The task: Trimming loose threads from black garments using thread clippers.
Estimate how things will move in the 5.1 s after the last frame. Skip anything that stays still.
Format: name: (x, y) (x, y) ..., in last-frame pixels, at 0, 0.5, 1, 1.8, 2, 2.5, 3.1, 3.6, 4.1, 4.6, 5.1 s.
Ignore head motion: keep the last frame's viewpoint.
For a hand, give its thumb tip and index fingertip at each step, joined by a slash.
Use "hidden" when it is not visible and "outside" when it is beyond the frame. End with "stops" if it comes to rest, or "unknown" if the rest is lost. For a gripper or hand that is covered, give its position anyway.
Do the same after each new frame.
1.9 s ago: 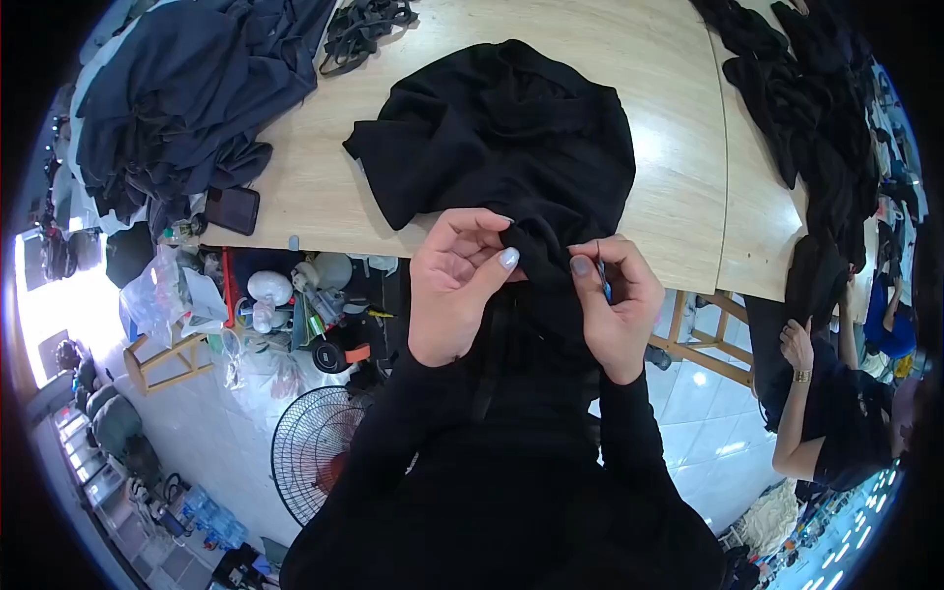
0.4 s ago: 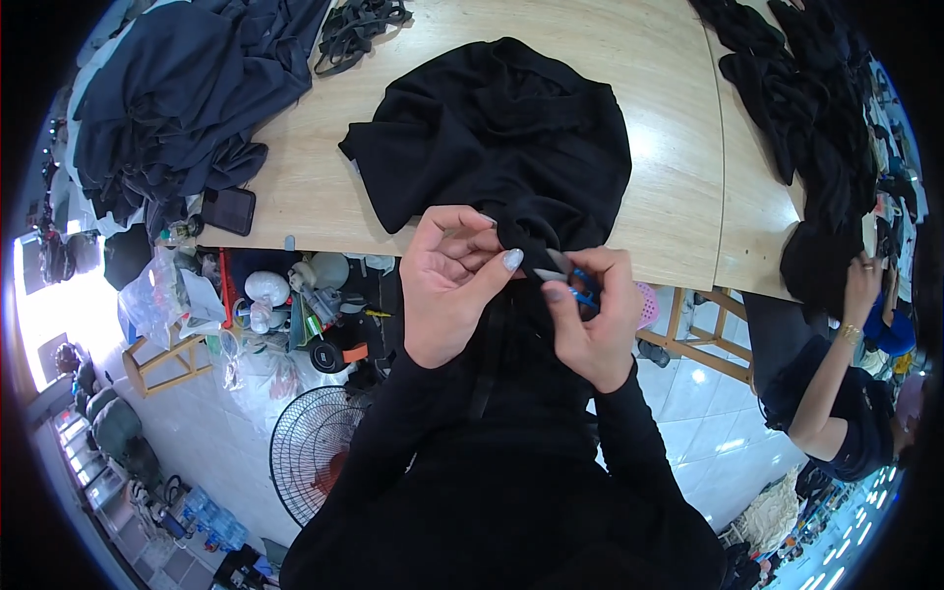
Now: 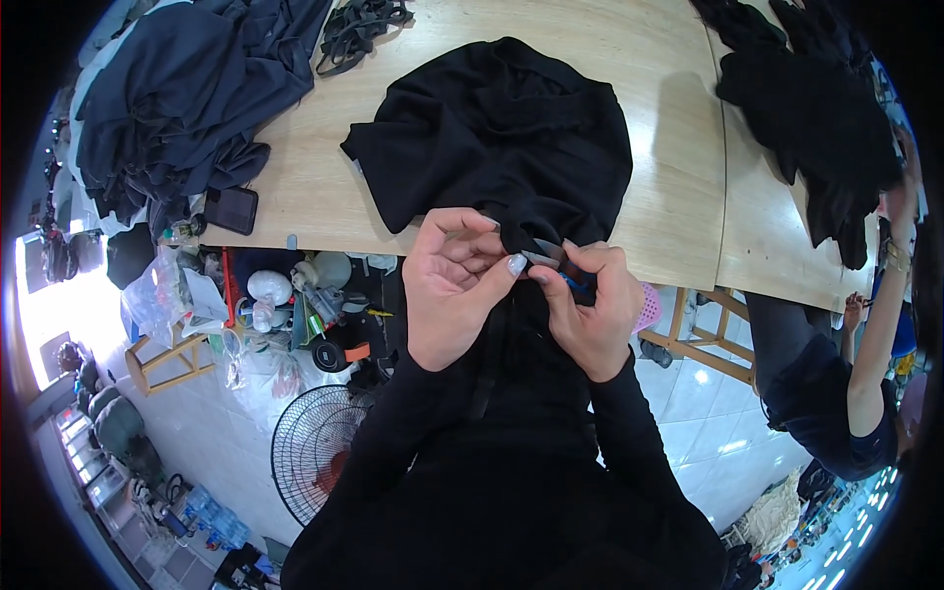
black garment: (499, 147) (497, 155) (503, 155) (531, 167) (535, 171) (524, 164) (512, 163) (493, 156) stops
blue-handled thread clippers: (561, 267) (678, 234) (635, 263) (689, 269) (686, 265) (656, 246) (664, 274) (622, 290) (594, 300) (600, 297) (597, 289)
left hand: (514, 264)/(485, 221) (477, 242)/(467, 214) (517, 247)/(520, 232) (515, 239)/(507, 241) (564, 304)/(569, 268) (449, 143)/(451, 142) (539, 259)/(577, 246) (505, 233)/(493, 201) (545, 271)/(502, 213) (545, 274)/(505, 216) (536, 264)/(498, 208)
right hand: (527, 270)/(568, 252) (653, 213)/(649, 215) (615, 248)/(610, 246) (655, 278)/(650, 269) (653, 269)/(647, 264) (630, 239)/(618, 232) (609, 260)/(596, 230) (589, 273)/(579, 242) (573, 258)/(581, 253) (572, 262)/(582, 255) (564, 289)/(591, 275)

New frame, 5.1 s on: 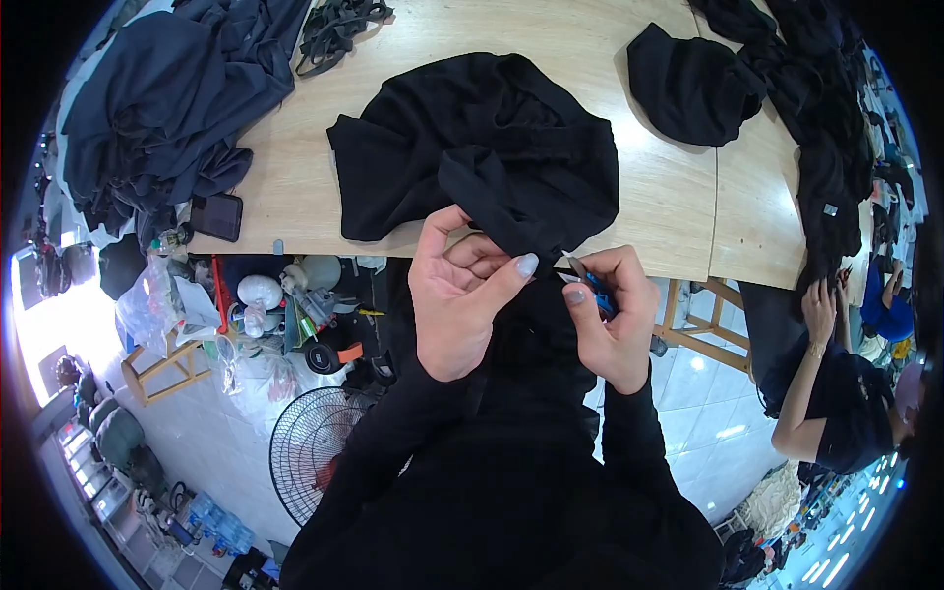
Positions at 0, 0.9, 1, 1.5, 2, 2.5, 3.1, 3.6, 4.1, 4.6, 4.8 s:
black garment: (482, 153) (483, 154) (483, 154) (484, 165) (481, 167) (482, 169) (484, 174) (483, 173) (478, 163) stops
blue-handled thread clippers: (590, 286) (589, 279) (582, 282) (587, 272) (571, 252) (566, 274) (636, 270) (662, 292) (598, 307) (539, 303) (549, 307)
left hand: (526, 263)/(485, 206) (533, 278)/(491, 213) (533, 276)/(492, 213) (509, 317)/(511, 278) (507, 276)/(517, 285) (463, 282)/(460, 274) (414, 258)/(412, 230) (456, 262)/(419, 245) (477, 250)/(415, 230) (473, 262)/(428, 234) (471, 263)/(437, 230)
right hand: (556, 287)/(583, 272) (556, 279)/(580, 271) (555, 280)/(575, 276) (554, 265)/(549, 267) (549, 249)/(538, 256) (523, 303)/(540, 288) (594, 264)/(613, 244) (612, 264)/(641, 275) (538, 307)/(566, 303) (503, 275)/(503, 261) (511, 281)/(509, 269)

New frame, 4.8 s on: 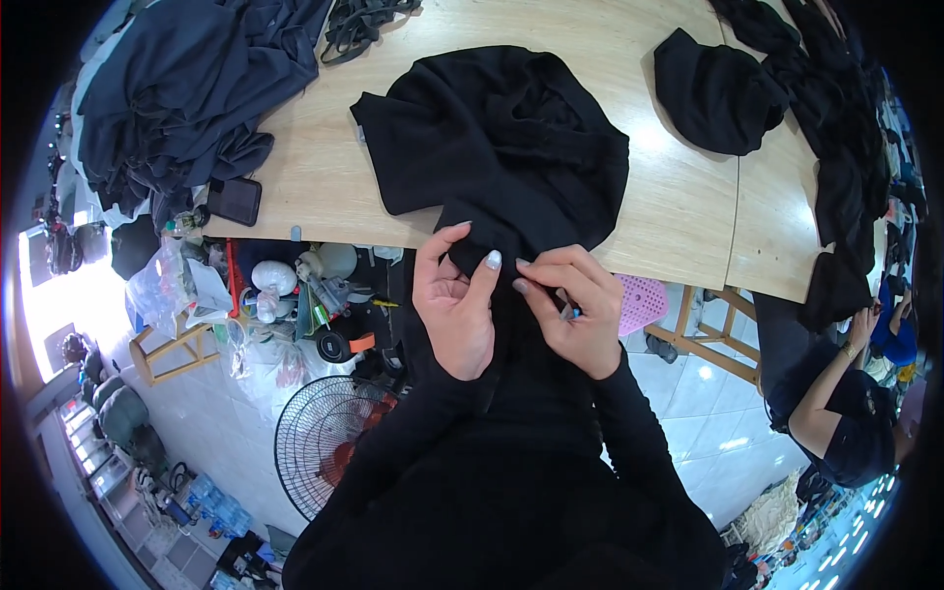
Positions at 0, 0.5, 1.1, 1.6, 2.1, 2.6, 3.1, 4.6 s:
blue-handled thread clippers: (569, 307) (571, 271) (568, 279) (584, 290) (621, 255) (556, 268) (566, 266) (572, 270)
left hand: (493, 258)/(460, 223) (511, 277)/(498, 254) (514, 276)/(495, 236) (515, 284)/(492, 234) (504, 271)/(480, 215) (508, 274)/(487, 215) (511, 275)/(487, 216) (503, 269)/(495, 227)
right hand: (532, 278)/(531, 266) (527, 258)/(530, 255) (531, 267)/(531, 246) (543, 276)/(545, 245) (609, 251)/(614, 243) (528, 271)/(555, 256) (538, 265)/(566, 258) (548, 255)/(547, 248)

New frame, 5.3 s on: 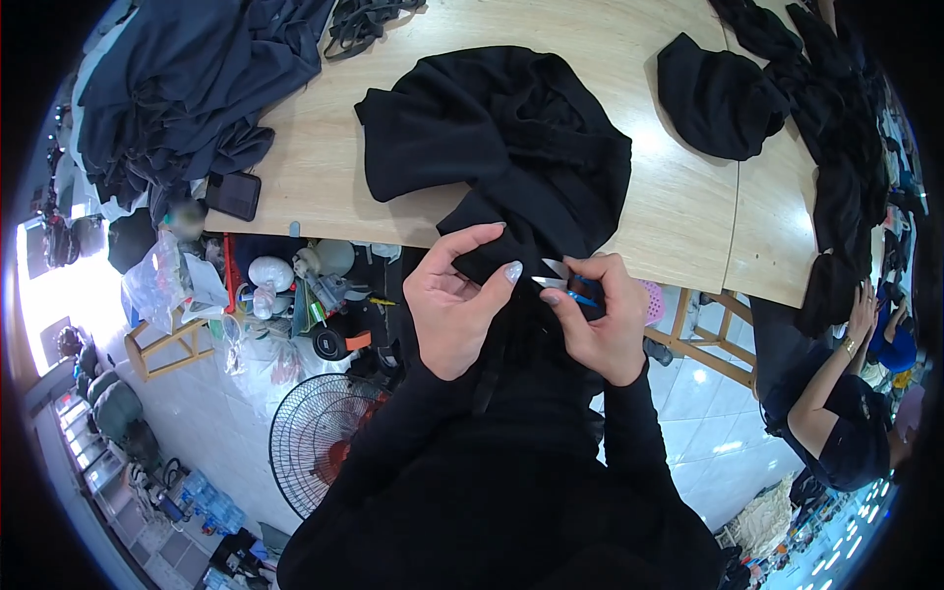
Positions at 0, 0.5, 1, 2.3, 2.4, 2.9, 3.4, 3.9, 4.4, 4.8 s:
black garment: (509, 156) (509, 155) (508, 156) (523, 171) (525, 177) (528, 181) (522, 172) (537, 192) (544, 186) (608, 194)
blue-handled thread clippers: (569, 286) (559, 277) (559, 276) (622, 246) (625, 242) (647, 238) (638, 264) (668, 238) (680, 257) (752, 253)
left hand: (515, 275)/(493, 227) (516, 276)/(494, 229) (517, 278)/(496, 229) (494, 255)/(501, 258) (467, 240)/(486, 253) (457, 272)/(462, 273) (384, 224)/(420, 186) (433, 267)/(440, 208) (482, 275)/(488, 243) (475, 220)/(462, 177)
right hand: (543, 290)/(570, 269) (537, 280)/(564, 266) (538, 277)/(564, 266) (596, 237)/(590, 242) (603, 233)/(600, 238) (633, 223)/(619, 230) (636, 232)/(626, 216) (656, 231)/(638, 235) (638, 262)/(647, 254) (736, 241)/(752, 224)

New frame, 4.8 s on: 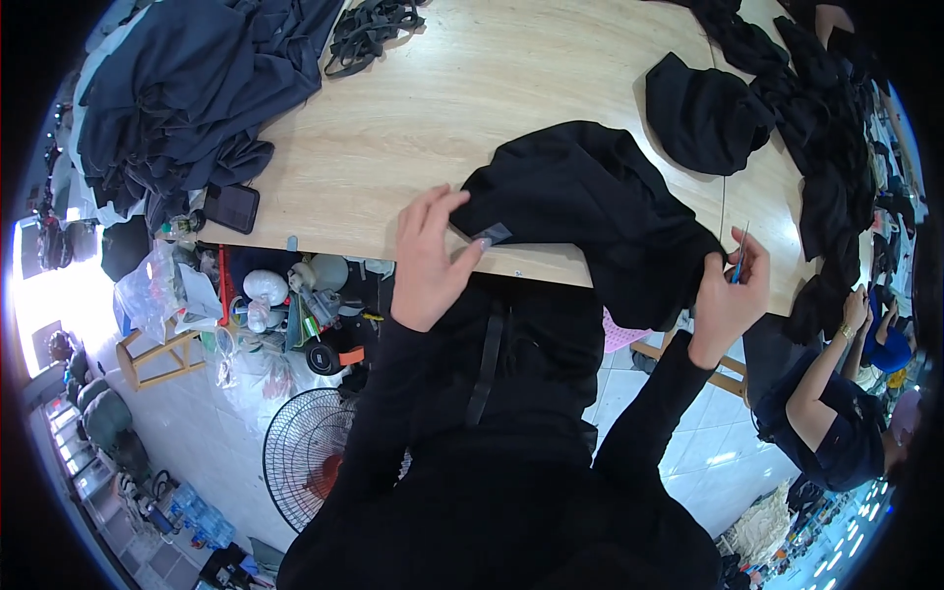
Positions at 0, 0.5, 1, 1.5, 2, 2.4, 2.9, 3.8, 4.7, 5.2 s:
black garment: (597, 209) (596, 198) (553, 148) (556, 150) (556, 185) (558, 188) (566, 180) (597, 192) (529, 217) (522, 218)
blue-handled thread clippers: (739, 263) (655, 257) (644, 200) (542, 208) (651, 241) (648, 258) (670, 269) (700, 278) (732, 282) (734, 282)
left hand: (469, 235)/(457, 194) (478, 208)/(470, 186) (477, 267)/(464, 257) (486, 269)/(477, 263) (418, 215)/(416, 197) (403, 220)/(425, 201) (402, 231)/(478, 192) (466, 197)/(467, 166) (354, 193)/(369, 191) (355, 209)/(355, 184)
right hand: (723, 251)/(738, 234) (647, 252)/(654, 233) (613, 192)/(629, 174) (529, 202)/(537, 192) (638, 241)/(634, 234) (631, 257)/(628, 245) (640, 248)/(640, 230) (684, 258)/(682, 255) (737, 248)/(729, 248) (734, 254)/(728, 254)

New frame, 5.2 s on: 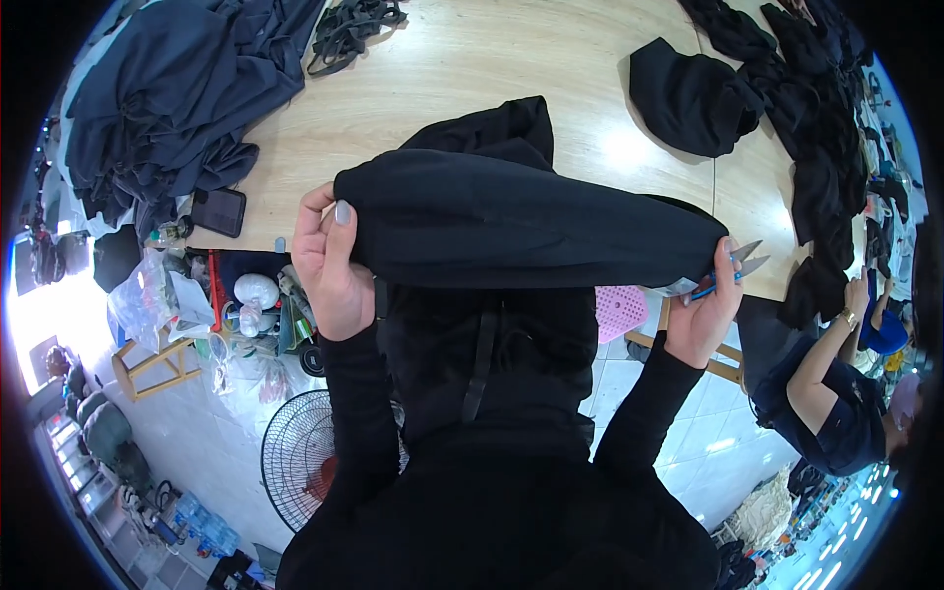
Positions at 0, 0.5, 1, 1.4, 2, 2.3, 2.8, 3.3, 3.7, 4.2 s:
black garment: (513, 211) (489, 213) (509, 177) (475, 206) (491, 221) (491, 220) (509, 240) (500, 228) (514, 231) (510, 231)
blue-handled thread clippers: (729, 271) (572, 145) (765, 209) (642, 244) (678, 241) (610, 252) (727, 256) (701, 249) (670, 257) (615, 237)
left hand: (344, 206)/(344, 180) (413, 168)/(395, 164) (359, 174)/(338, 157) (379, 240)/(349, 208) (378, 230)/(372, 220) (380, 228)/(374, 219) (360, 199)/(361, 198) (351, 182)/(345, 175) (515, 234)/(524, 219) (512, 244)/(513, 237)
right hand: (729, 243)/(723, 244) (560, 129)/(572, 113) (726, 192)/(728, 184) (618, 221)/(627, 206) (660, 220)/(660, 219) (599, 242)/(615, 233) (719, 241)/(715, 245) (684, 232)/(677, 237) (654, 239)/(647, 240) (615, 244)/(617, 231)

